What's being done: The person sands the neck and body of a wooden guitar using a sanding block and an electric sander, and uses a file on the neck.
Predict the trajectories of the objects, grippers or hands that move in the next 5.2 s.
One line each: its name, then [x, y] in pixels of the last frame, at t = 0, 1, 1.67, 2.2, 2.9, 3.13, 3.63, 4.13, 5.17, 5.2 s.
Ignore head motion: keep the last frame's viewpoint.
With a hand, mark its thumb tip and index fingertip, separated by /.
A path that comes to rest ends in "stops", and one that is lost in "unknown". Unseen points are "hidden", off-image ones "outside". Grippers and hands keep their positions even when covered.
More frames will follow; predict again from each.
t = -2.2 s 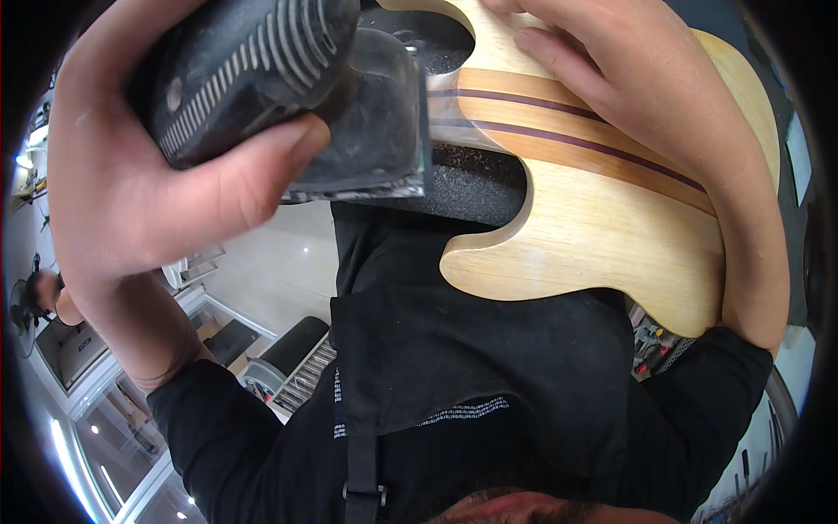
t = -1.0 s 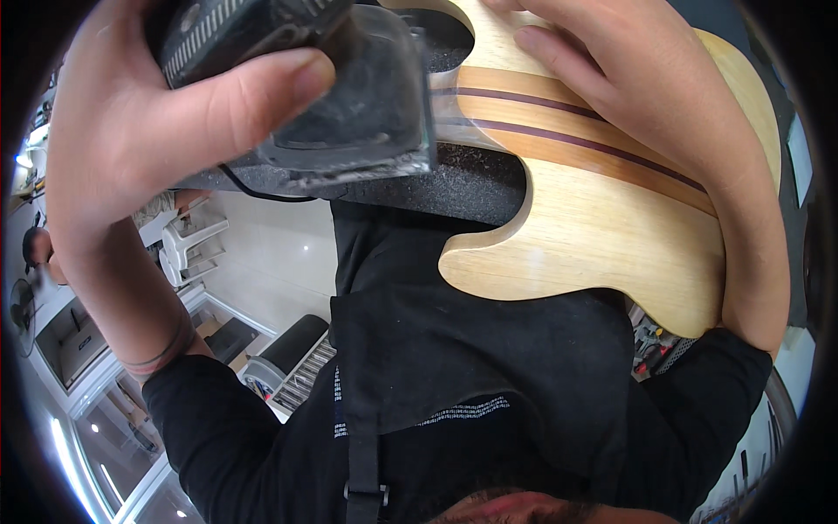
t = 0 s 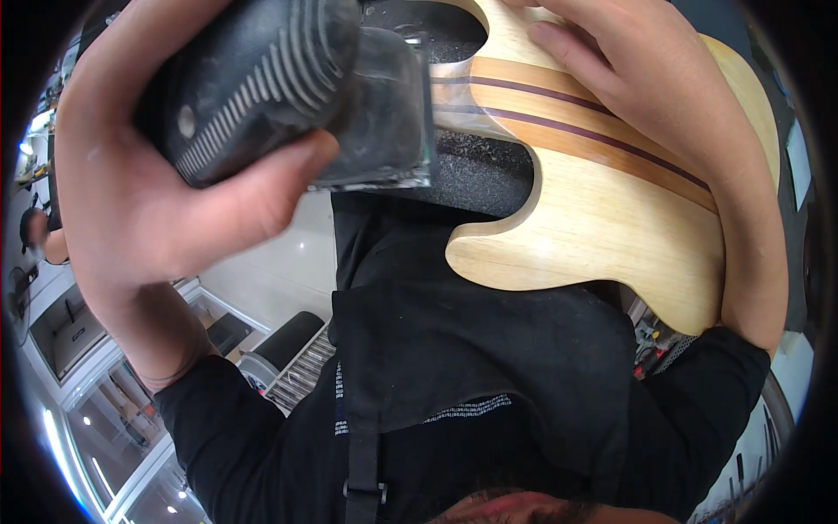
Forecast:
electric palm sander: hidden hidden [292, 135] [243, 143] [127, 248] [141, 263] [192, 249] [258, 225] [266, 205] [266, 206]
right hand: [551, 28]/[546, 13] [545, 16]/[535, 6] [549, 39]/[525, 13] [546, 45]/[523, 22] [549, 12]/outside [413, 23]/[382, 7] [265, 196]/[238, 191] [285, 275]/[246, 261] [253, 194]/[249, 173] [255, 194]/[250, 171]

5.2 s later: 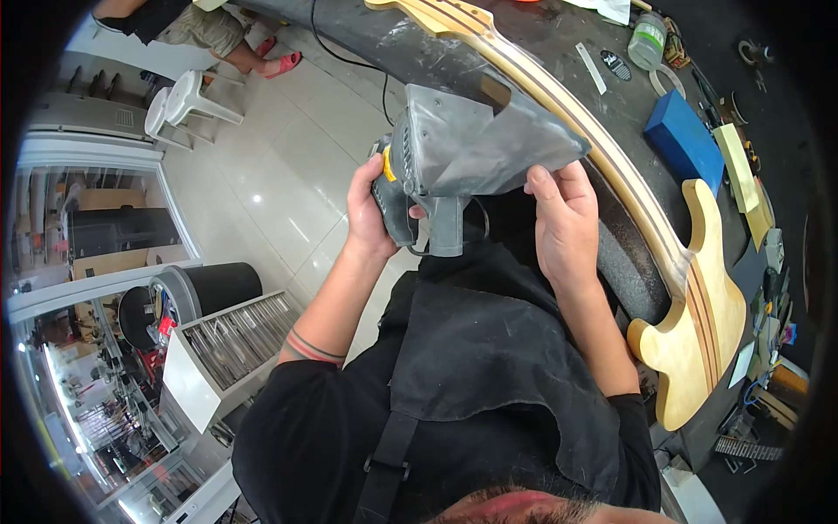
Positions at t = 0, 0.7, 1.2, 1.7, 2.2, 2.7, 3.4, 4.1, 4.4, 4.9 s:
electric palm sander: [439, 164] [416, 182] [407, 174] [379, 150] [406, 178] [378, 155] outside outside outside outside
left hand: [372, 156]/[406, 147] [376, 159]/[416, 148] [371, 163]/[412, 150] [342, 161]/[381, 140] [352, 154]/[386, 129] [319, 141]/[362, 107] outside outside outside outside
right hand: [533, 171]/[531, 146] [490, 269]/[495, 263] [491, 305]/[490, 303] [478, 321]/[467, 311] [510, 195]/[524, 184] [516, 213]/[527, 186] [757, 209]/[760, 199] [736, 183]/[749, 170] [726, 177]/[741, 164] [744, 178]/[756, 168]

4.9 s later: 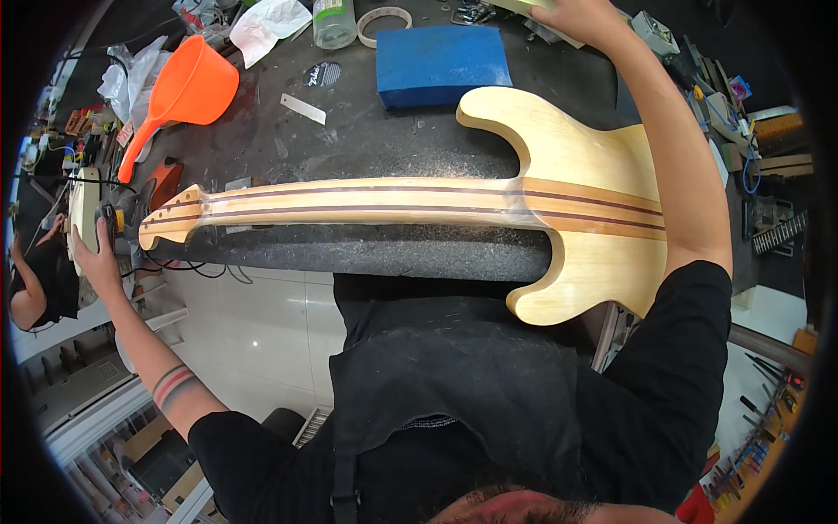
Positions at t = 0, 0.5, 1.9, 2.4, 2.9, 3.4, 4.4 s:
pale yellow sanding block: [530, 10] [381, 73] [483, 225] [464, 196] [422, 201] [435, 236] [424, 202]
left hand: [98, 219]/[74, 222] [145, 110]/[156, 38] [497, 258]/[553, 242] [458, 214]/[537, 188] [431, 212]/[501, 184] [479, 252]/[516, 214] [456, 233]/[493, 192]
right hand: [543, 9]/outside [356, 9]/outside [509, 86]/[504, 85] [509, 90]/[504, 88] [511, 94]/[505, 93] [510, 98]/[507, 95] [517, 97]/[512, 94]

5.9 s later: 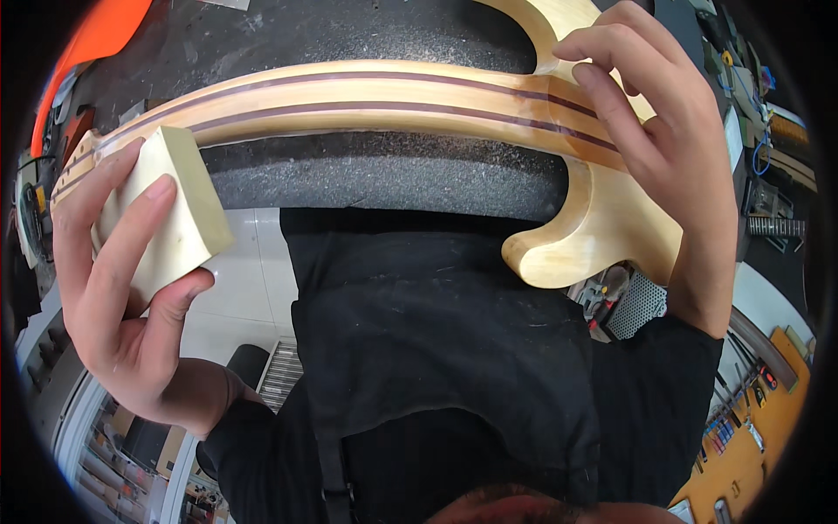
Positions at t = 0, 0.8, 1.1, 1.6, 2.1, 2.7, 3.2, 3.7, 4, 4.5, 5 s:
wooden guitar: [504, 109] [504, 109] [504, 109] [504, 109] [504, 109] [504, 109] [387, 87] [458, 103] [503, 114] [533, 117] [514, 130]
pale yellow sanding block: [160, 216] [143, 113] hidden hidden hidden outside outside stops
small neck support block: [139, 160] [139, 160] [139, 160] [139, 160] [139, 160] [139, 160] [150, 162] [163, 168] [199, 159] [196, 152] [207, 148]
left hand: [200, 282]/[166, 183] [157, 146]/[97, 95] unknown
right hand: [598, 71]/[585, 58] [615, 65]/[600, 43] [527, 96]/outside unknown

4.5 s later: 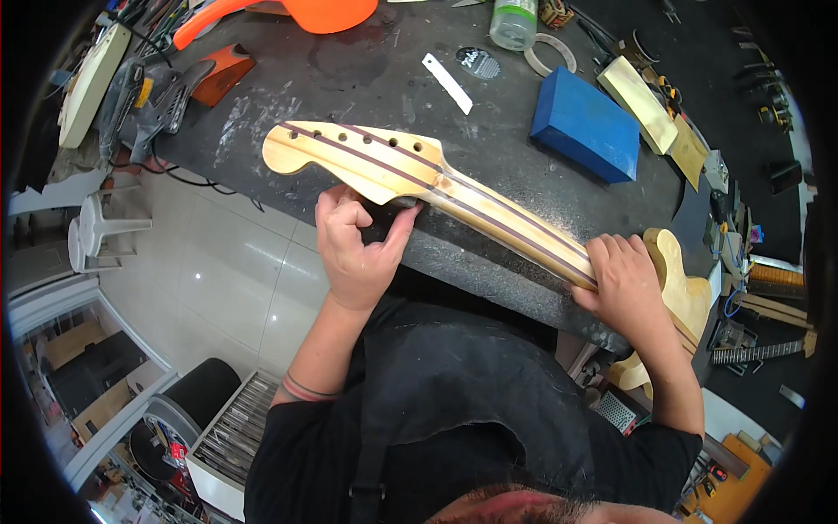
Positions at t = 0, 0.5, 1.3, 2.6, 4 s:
wooden guitar: [576, 262] [560, 269] [585, 278] stops
small neck support block: [393, 203] [394, 204] [377, 201] [419, 216] [419, 216]
small grey sandpaper piece: hidden hidden hidden [709, 150] [562, 273]
tan sandpaper sheet: [687, 151] [687, 151] [687, 151] [749, 206] [739, 235]
dark grey sandpaper sheet: [691, 212] [691, 212] [678, 203] [713, 190] [712, 215]
left hand: [410, 209]/[368, 218] [405, 218]/[365, 221] [367, 217]/[345, 214] [347, 236]/[342, 247] [532, 287]/[550, 264]
right hand: [582, 285]/[597, 259] [568, 291]/[595, 246] [687, 203]/[704, 212] [715, 167]/[710, 160] [578, 276]/[585, 253]

